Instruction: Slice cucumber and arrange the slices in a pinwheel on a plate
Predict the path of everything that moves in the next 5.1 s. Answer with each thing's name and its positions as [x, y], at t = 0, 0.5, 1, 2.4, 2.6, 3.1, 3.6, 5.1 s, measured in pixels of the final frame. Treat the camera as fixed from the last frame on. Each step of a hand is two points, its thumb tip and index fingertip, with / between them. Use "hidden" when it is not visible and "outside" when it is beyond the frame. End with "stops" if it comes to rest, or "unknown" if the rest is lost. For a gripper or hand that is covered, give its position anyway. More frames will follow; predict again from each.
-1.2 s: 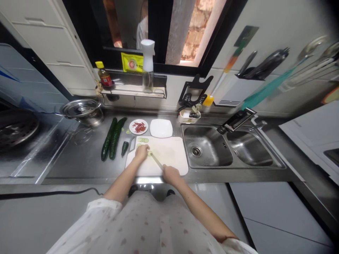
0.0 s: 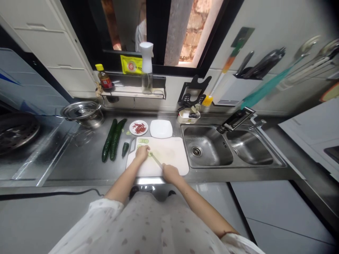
kitchen knife: [157, 162] [156, 160] [156, 160] [160, 162] [161, 164] [166, 160] [168, 157] [167, 156]
small cut cucumber piece: [150, 154] [149, 154] [149, 154] [151, 153] [152, 154] [151, 154] [140, 147] hidden
left hand: [147, 151]/[149, 149] [147, 151]/[149, 149] [147, 151]/[149, 149] [148, 151]/[150, 150] [150, 152]/[149, 154] [148, 152]/[150, 153] [141, 152]/[141, 150] [143, 144]/[144, 140]
right hand: [166, 169]/[163, 168] [165, 169]/[163, 168] [165, 169]/[163, 168] [169, 173]/[166, 170] [172, 173]/[169, 172] [173, 169]/[172, 169] [174, 164]/[174, 164] [171, 163]/[172, 165]

